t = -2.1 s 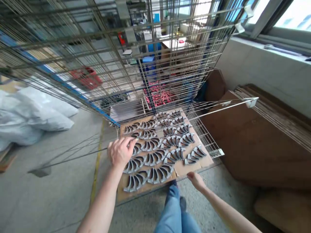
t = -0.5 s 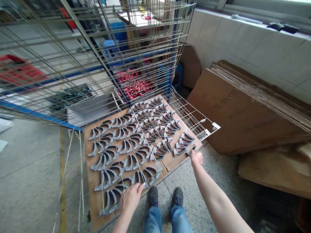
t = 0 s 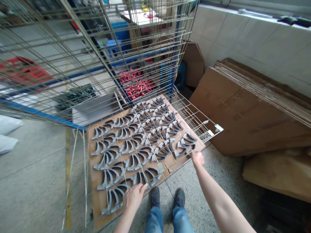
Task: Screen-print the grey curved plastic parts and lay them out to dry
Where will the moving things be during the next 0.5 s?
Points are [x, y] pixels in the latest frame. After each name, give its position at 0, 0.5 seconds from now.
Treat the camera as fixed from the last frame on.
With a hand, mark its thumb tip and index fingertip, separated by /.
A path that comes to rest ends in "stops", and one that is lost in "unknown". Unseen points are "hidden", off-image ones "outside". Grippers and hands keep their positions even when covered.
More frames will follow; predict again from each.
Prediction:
right hand: [192, 150]/[193, 154] [184, 169]/[183, 169]

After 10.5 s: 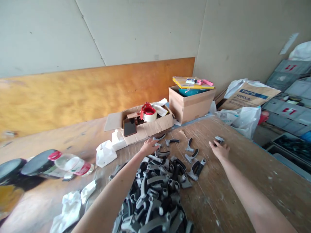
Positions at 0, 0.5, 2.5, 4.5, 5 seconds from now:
pile of grey curved plastic parts: [155, 194] [156, 199] outside hidden hidden
grey curved plastic part: [219, 140] [182, 151] hidden hidden hidden
right hand: [211, 143]/[214, 142] [182, 154]/[180, 150] [143, 227]/[136, 214] unknown

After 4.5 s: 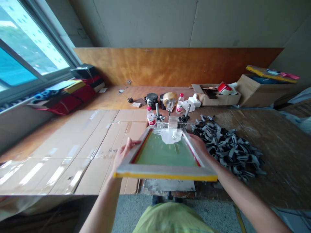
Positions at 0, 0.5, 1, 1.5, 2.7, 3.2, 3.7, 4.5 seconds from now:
screen printing frame with green mesh: [166, 151] [164, 162] [164, 162] [164, 163] [164, 121] stops
small squeegee: [173, 122] [173, 131] [168, 142] [171, 144] hidden hidden hidden hidden
grey curved plastic part: hidden hidden hidden hidden [174, 144] [151, 155] [128, 167] [126, 170]
grey curved plastic part: hidden hidden hidden hidden hidden hidden [213, 153] [169, 148]
left hand: [132, 140]/[140, 143] [145, 161]/[144, 155] [145, 161]/[145, 155] [145, 161]/[144, 155] [146, 139]/[151, 142] unknown

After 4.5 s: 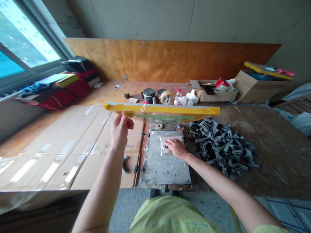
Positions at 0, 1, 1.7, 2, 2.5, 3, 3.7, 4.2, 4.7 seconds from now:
screen printing frame with green mesh: [163, 114] [163, 144] [160, 156] [161, 157] [161, 157] [162, 114] [160, 113] [160, 113] [160, 155]
small squeegee: hidden [168, 117] [167, 139] [169, 138] [167, 125] hidden hidden hidden [168, 121]
grey curved plastic part: [166, 144] hidden hidden hidden hidden [171, 143] [113, 170] [119, 166] [119, 166]
grey curved plastic part: hidden hidden hidden hidden hidden hidden [206, 146] [169, 144] hidden
left hand: [126, 113]/[129, 120] [128, 132]/[134, 137] [142, 156]/[141, 151] [142, 156]/[141, 152] [139, 154]/[139, 149] [126, 115]/[134, 120] [117, 166]/[118, 177] [123, 128]/[129, 132] [131, 147]/[137, 147]
right hand: [168, 148]/[163, 143] [181, 137]/[178, 138] [173, 141]/[170, 142] [174, 141]/[170, 143] [167, 130]/[164, 121] [176, 144]/[176, 139] [209, 150]/[203, 149] [173, 147]/[170, 145] [183, 135]/[180, 131]

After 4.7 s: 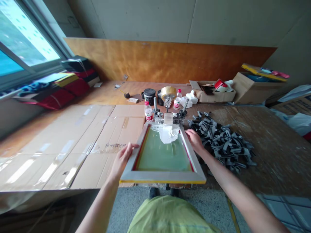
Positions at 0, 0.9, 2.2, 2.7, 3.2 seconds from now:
screen printing frame with green mesh: [163, 151] [162, 155] [161, 111] stops
small squeegee: [168, 120] [168, 138] hidden hidden hidden
grey curved plastic part: hidden hidden [160, 147] [111, 174] [115, 169]
grey curved plastic part: hidden hidden hidden [199, 153] [199, 145]
left hand: [133, 145]/[139, 145] [142, 156]/[141, 153] [152, 146]/[157, 150] [114, 171]/[115, 179] [110, 162]/[113, 167]
right hand: [183, 134]/[180, 130] [173, 139]/[170, 142] [168, 150]/[167, 149] [201, 154]/[202, 154] [197, 148]/[199, 147]

